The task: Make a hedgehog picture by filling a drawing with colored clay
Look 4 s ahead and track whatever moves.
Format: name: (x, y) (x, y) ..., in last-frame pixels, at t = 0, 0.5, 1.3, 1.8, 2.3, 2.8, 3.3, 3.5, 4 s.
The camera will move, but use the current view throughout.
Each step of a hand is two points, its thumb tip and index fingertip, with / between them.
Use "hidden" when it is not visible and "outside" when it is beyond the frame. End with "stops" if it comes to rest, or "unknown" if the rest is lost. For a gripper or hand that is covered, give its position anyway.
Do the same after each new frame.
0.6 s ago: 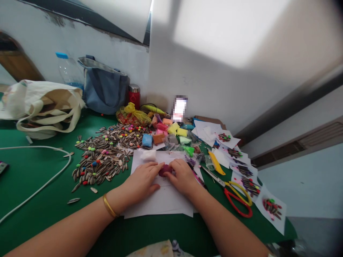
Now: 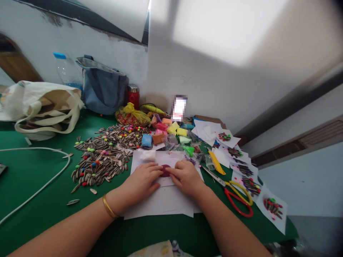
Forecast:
left hand: (158, 184)/(166, 173) (163, 186)/(168, 172) (167, 190)/(169, 170) (167, 188)/(169, 168) (165, 185)/(166, 169) (165, 188)/(166, 170) stops
right hand: (171, 174)/(166, 169) (171, 174)/(166, 169) (174, 171)/(169, 163) (175, 171)/(168, 163) (173, 172)/(165, 164) (176, 174)/(168, 167) (175, 176)/(166, 168) (176, 175)/(167, 167) (179, 176)/(170, 171)

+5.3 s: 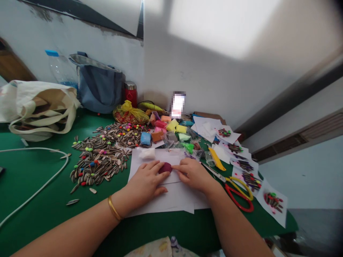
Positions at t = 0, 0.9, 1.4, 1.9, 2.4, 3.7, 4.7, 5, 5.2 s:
left hand: (165, 189)/(170, 174) (167, 191)/(171, 174) (166, 191)/(171, 175) (164, 188)/(170, 173) (158, 180)/(165, 163) (158, 180)/(164, 161) (155, 179)/(163, 158) stops
right hand: (179, 172)/(171, 167) (177, 171)/(170, 167) (176, 175)/(170, 173) (176, 176)/(168, 173) (172, 179)/(166, 176) (167, 181)/(160, 178) (168, 180)/(159, 172) (165, 179)/(158, 171) (165, 178)/(158, 169)

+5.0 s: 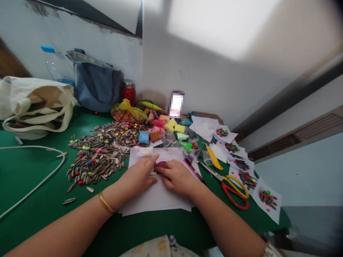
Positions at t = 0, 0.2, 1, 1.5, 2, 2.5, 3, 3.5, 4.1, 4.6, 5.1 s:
left hand: (153, 178)/(160, 156) (153, 178)/(160, 156) (157, 179)/(163, 162) (157, 180)/(165, 165) (159, 182)/(170, 170) (153, 180)/(161, 156) stops
right hand: (163, 178)/(156, 170) (163, 177)/(156, 168) (168, 171)/(162, 163) (173, 171)/(166, 166) (171, 167)/(173, 169) (165, 170)/(172, 170) (165, 179)/(158, 174) (163, 180)/(158, 175) (164, 178)/(158, 169) (161, 175)/(155, 169) (163, 173)/(157, 166)

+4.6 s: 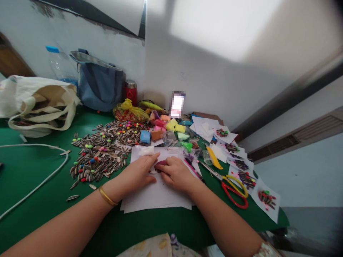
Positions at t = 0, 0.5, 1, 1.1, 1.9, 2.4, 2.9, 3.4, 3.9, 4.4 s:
left hand: (153, 178)/(161, 154) (153, 178)/(160, 154) (151, 177)/(162, 159) (152, 177)/(162, 160) (156, 180)/(164, 159) (156, 180)/(165, 160) (157, 177)/(164, 156) (156, 179)/(162, 158) stops
right hand: (162, 174)/(156, 168) (164, 172)/(158, 165) (171, 167)/(165, 162) (171, 167)/(165, 162) (172, 167)/(165, 161) (171, 168)/(164, 161) (171, 167)/(165, 160) (175, 171)/(168, 163) (176, 173)/(168, 165) (172, 178)/(166, 172)

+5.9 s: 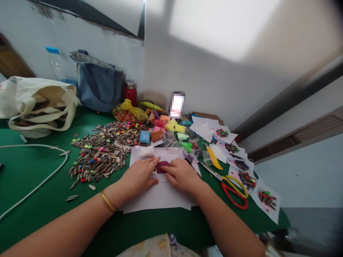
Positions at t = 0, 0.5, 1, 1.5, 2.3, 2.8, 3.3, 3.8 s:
clear plastic packet of purple clay: (188, 156) (188, 156) (187, 154) (170, 158) (162, 163) stops
left hand: (155, 179)/(161, 159) (156, 177)/(161, 160) (156, 176)/(160, 157) (160, 169)/(162, 159) (155, 163)/(160, 160) (159, 166)/(161, 160) (159, 167)/(161, 167) (158, 166)/(159, 162)
right hand: (167, 175)/(162, 168) (168, 167)/(165, 160) (189, 156)/(190, 157) (176, 161)/(175, 160) (169, 167)/(168, 165) (169, 165)/(171, 165) (169, 170)/(169, 173) (171, 169)/(171, 172)

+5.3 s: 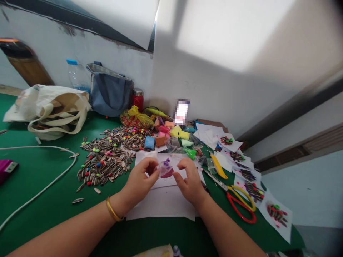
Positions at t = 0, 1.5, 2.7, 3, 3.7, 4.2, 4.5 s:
clear plastic packet of purple clay: (166, 166) (168, 174) (165, 171) (164, 171) (165, 171) (166, 172) (164, 168)
left hand: (159, 169)/(158, 167) (163, 174)/(163, 173) (160, 172)/(161, 170) (162, 172)/(160, 173) (161, 172)/(161, 170) (162, 174)/(165, 171) (159, 170)/(161, 167)
right hand: (175, 173)/(176, 169) (165, 182)/(163, 170) (175, 170)/(173, 172) (172, 172)/(172, 174) (173, 171)/(172, 167) (175, 169)/(173, 171) (180, 167)/(178, 167)

